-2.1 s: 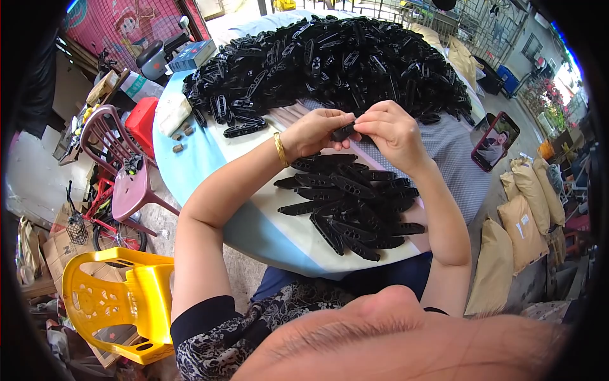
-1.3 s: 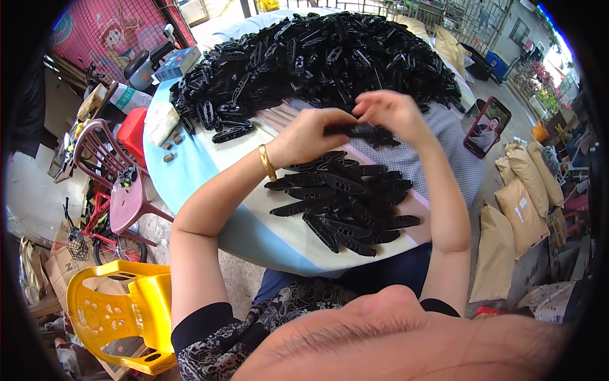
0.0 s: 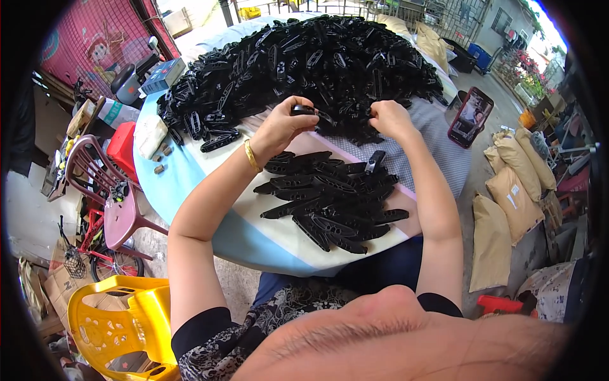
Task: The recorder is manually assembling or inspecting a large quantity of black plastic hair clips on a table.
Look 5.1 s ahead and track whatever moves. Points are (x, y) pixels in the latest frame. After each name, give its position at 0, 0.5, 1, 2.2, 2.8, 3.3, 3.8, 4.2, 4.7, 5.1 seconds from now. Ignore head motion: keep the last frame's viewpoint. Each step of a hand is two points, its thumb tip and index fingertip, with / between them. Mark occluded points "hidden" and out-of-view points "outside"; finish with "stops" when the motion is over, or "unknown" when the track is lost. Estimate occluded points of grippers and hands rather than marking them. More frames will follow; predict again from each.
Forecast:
black plastic hair clip: (304, 110) (315, 115) (308, 108) (325, 127) (381, 193) stops
black plastic hair clip: (220, 141) (220, 141) (220, 141) (220, 141) (225, 136) (297, 116) (305, 120) (309, 125) (317, 125) (318, 127)
left hand: (314, 116)/(309, 103) (323, 125)/(318, 111) (316, 112)/(318, 104) (327, 141)/(335, 120) (214, 141)/(214, 135) (287, 123)/(289, 107) (306, 120)/(309, 115) (310, 124)/(312, 111) (319, 134)/(319, 118) (324, 135)/(323, 117)
right hand: (369, 123)/(373, 115) (336, 112)/(340, 108) (335, 114)/(334, 110) (348, 131)/(342, 116) (370, 138)/(368, 130) (349, 146)/(346, 135) (345, 118)/(350, 113) (329, 130)/(331, 124) (331, 136)/(339, 132) (333, 140)/(340, 137)

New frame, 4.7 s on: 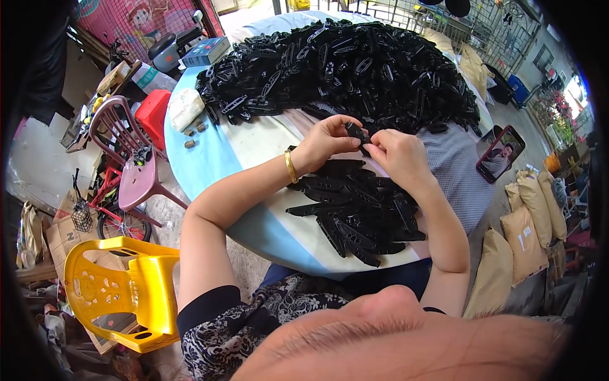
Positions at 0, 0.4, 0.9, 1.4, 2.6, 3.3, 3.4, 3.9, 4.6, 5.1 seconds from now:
black plastic hair clip: (358, 134) (358, 136) (351, 129) (334, 174) stops
black plastic hair clip: hidden hidden hidden (321, 114) (350, 125) (348, 131) (349, 130) (346, 164) stops
left hand: (356, 142)/(360, 126) (361, 144)/(363, 126) (353, 139)/(357, 113) (349, 170)/(353, 156) (352, 136)/(353, 126) (351, 138)/(353, 122) (352, 138)/(353, 118) (327, 147)/(321, 142) (349, 100)/(356, 90) (345, 90)/(340, 90)
right hand: (368, 147)/(376, 144) (369, 151)/(376, 149) (357, 146)/(356, 136) (377, 153)/(373, 147) (372, 133)/(373, 130) (357, 143)/(359, 134) (356, 144)/(358, 136) (383, 149)/(388, 139) (393, 120)/(399, 119) (382, 122)/(390, 117)

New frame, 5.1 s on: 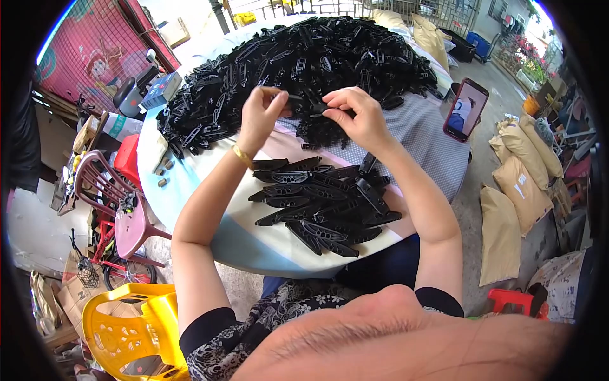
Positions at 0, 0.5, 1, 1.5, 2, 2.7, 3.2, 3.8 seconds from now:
black plastic hair clip: (299, 101) (302, 116) (305, 120) (283, 127) (270, 158) hidden hidden hidden
black plastic hair clip: hidden hidden hidden hidden hidden (294, 104) (306, 127) (301, 127)
left hand: (285, 93)/(282, 94) (299, 122)/(304, 108) (303, 122)/(302, 106) (283, 126)/(274, 100) (298, 107)/(311, 100) (297, 114)/(300, 98) (311, 138)/(311, 127) (311, 136)/(311, 124)
right hand: (325, 114)/(332, 107) (316, 120)/(322, 113) (315, 127)/(318, 117) (321, 132)/(329, 116) (344, 133)/(343, 128) (338, 123)/(339, 117) (327, 117)/(336, 112) (319, 127)/(317, 125)

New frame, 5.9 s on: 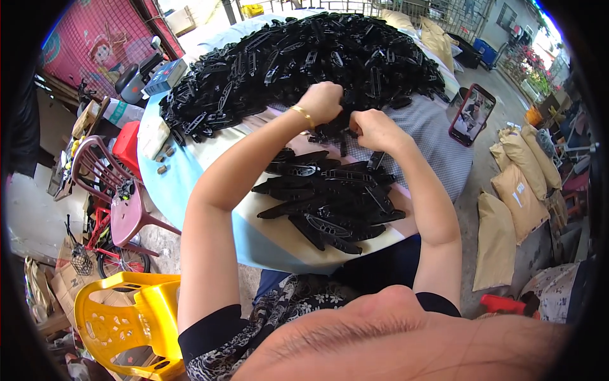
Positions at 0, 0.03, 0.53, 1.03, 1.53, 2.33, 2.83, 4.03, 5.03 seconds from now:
black plastic hair clip: (343, 98) (343, 98) (314, 105) (324, 114) (316, 123) (325, 120) (337, 175) hidden hidden
black plastic hair clip: hidden hidden hidden hidden hidden hidden hidden (316, 110) (334, 161)
left hand: (339, 107)/(335, 99) (335, 105)/(332, 97) (321, 116)/(322, 101) (321, 121)/(328, 112) (312, 107)/(324, 116) (314, 131)/(320, 113) (308, 119)/(319, 110) (312, 112)/(316, 101) (329, 175)/(337, 159)
right hand: (361, 136)/(354, 131) (362, 134)/(354, 129) (355, 117)/(353, 113) (337, 117)/(337, 111) (336, 119)/(332, 115) (327, 127)/(329, 112) (348, 152)/(350, 146) (333, 118)/(336, 114) (333, 131)/(335, 119)

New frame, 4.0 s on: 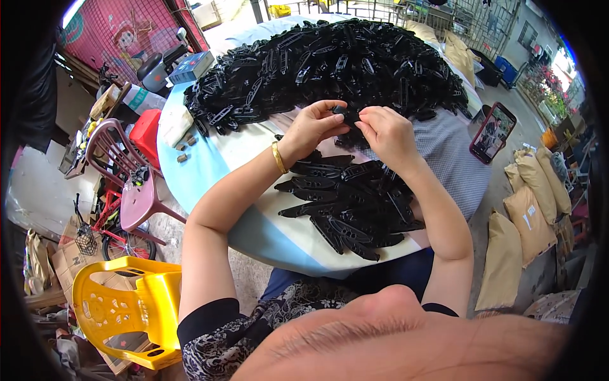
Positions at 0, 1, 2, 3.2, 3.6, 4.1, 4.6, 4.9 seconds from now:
black plastic hair clip: (344, 114) (359, 166) hidden hidden hidden hidden hidden hidden
black plastic hair clip: hidden hidden (344, 112) (351, 123) (361, 173) (367, 171) (367, 171) hidden
black plastic hair clip: hidden hidden hidden hidden hidden (357, 125) (341, 128) (339, 118)
left hand: (339, 116)/(343, 105) (353, 179)/(362, 165) (345, 119)/(337, 116) (342, 135)/(349, 115) (358, 192)/(368, 172) (346, 127)/(357, 116) (342, 135)/(347, 117) (341, 132)/(332, 116)
right hand: (360, 124)/(363, 120) (357, 137)/(360, 125) (360, 120)/(361, 116) (355, 131)/(355, 112) (369, 130)/(371, 129) (371, 136)/(376, 131) (357, 121)/(368, 117) (362, 120)/(362, 116)

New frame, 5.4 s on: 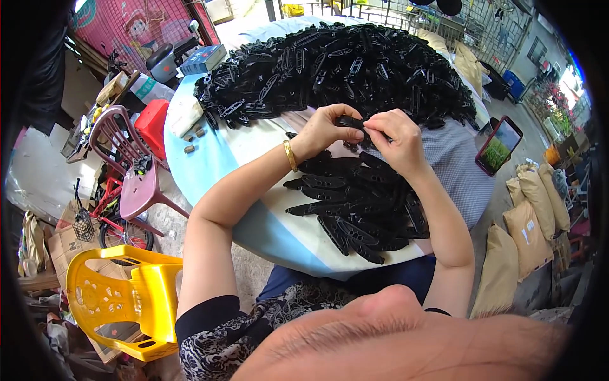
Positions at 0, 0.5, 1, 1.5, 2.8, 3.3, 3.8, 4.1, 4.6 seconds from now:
black plastic hair clip: (354, 125) (360, 121) (372, 162) hidden hidden hidden hidden hidden hidden
small pile of black hair clips: (357, 205) (357, 205) (357, 203) (376, 235) hidden hidden hidden hidden hidden
large heap of black hair clips: (336, 71) (336, 71) (336, 71) (336, 71) (336, 71) (338, 75) (354, 87) (358, 82) (365, 86)
left hand: (360, 136)/(360, 122) (355, 127)/(357, 111) (312, 133)/(317, 123) (366, 210)/(364, 183) (321, 190)/(327, 171) (219, 59)/(218, 59) (223, 59)/(221, 69) (246, 56)/(240, 60) (281, 48)/(275, 50)
right hand: (372, 128)/(371, 125) (364, 133)/(365, 117) (380, 169)/(367, 151) (395, 220)/(394, 199) (419, 263)/(423, 261) (379, 182)/(377, 167) (359, 175)/(364, 148) (354, 166)/(365, 137) (356, 157)/(369, 125)

